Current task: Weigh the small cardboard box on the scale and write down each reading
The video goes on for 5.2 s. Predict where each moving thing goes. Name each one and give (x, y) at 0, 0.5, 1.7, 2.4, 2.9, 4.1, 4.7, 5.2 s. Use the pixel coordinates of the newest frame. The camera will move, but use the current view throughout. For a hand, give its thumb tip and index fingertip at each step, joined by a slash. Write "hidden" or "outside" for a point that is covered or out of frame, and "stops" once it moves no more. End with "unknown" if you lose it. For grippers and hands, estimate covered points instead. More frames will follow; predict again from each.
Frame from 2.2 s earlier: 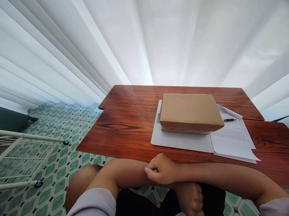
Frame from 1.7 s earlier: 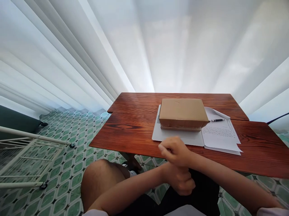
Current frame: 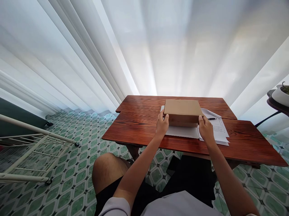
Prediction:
small brown cardboard box: (182, 112) (175, 107) (136, 112) (136, 115) (136, 115) (139, 114) stops
left hand: (167, 114)/(164, 109) (160, 111)/(155, 105) unknown
right hand: (200, 116)/(196, 115) (192, 111)/(189, 109) (148, 111)/(149, 108) (149, 115)/(149, 111) (148, 118)/(150, 112) (214, 118)/(212, 116) (214, 120)/(212, 118) (215, 120)/(213, 121)

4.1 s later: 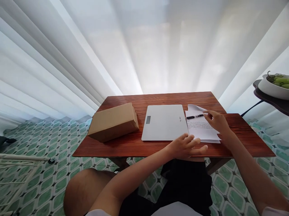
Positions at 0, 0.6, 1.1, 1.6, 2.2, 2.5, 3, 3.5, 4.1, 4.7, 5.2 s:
black and silver pen: (196, 116) (196, 116) (199, 120) (202, 116) (207, 121) (205, 122) (202, 122) (203, 122) (203, 121) (203, 121) (221, 116)
left hand: (196, 150)/(204, 147) (217, 144)/(216, 145) (221, 150)/(217, 148) (218, 147)/(217, 148) (219, 152)/(219, 156) (218, 152)/(215, 155) stops
right hand: (204, 115)/(202, 113) (205, 117)/(202, 114) (205, 116)/(204, 117) (210, 116)/(207, 113) (193, 122)/(197, 126) (192, 123)/(197, 128) (192, 123)/(197, 128) (192, 123)/(197, 128) (192, 123)/(197, 128) (192, 124)/(197, 128) (214, 110)/(215, 117)

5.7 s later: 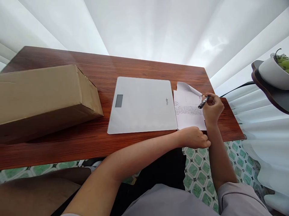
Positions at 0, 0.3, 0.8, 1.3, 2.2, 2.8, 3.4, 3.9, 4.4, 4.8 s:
small brown cardboard box: (45, 103) (45, 103) (45, 103) (45, 103) (45, 103) (45, 103) (44, 105) (62, 101) (62, 101) (59, 100)
black and silver pen: (204, 101) (196, 97) (189, 98) (185, 99) (188, 98) stops
left hand: (202, 138)/(200, 142) (202, 138)/(201, 142) (203, 139)/(201, 142) (204, 149)/(198, 147) (84, 141)/(89, 145) outside outside outside outside outside
right hand: (204, 96)/(205, 94) (200, 101)/(201, 96) (198, 102)/(197, 97) (196, 103)/(195, 99) (198, 101)/(196, 101) (194, 103)/(194, 101) (119, 99)/(124, 85) (78, 96)/(90, 85) (72, 99)/(84, 87) (74, 99)/(82, 85)

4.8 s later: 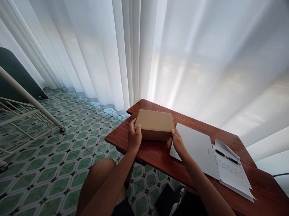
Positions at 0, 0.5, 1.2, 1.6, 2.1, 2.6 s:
small brown cardboard box: (154, 125) (165, 122) (196, 132) (203, 138) (201, 139) (201, 141)
left hand: (138, 125)/(137, 119) (148, 126)/(146, 118) (182, 131)/(182, 124) (190, 135)/(188, 126) (188, 135)/(188, 128) (186, 135)/(188, 129)
right hand: (172, 128)/(170, 122) (186, 130)/(184, 122) (225, 144)/(220, 134) (233, 151)/(225, 142) (231, 153)/(224, 143) (232, 153)/(222, 145)

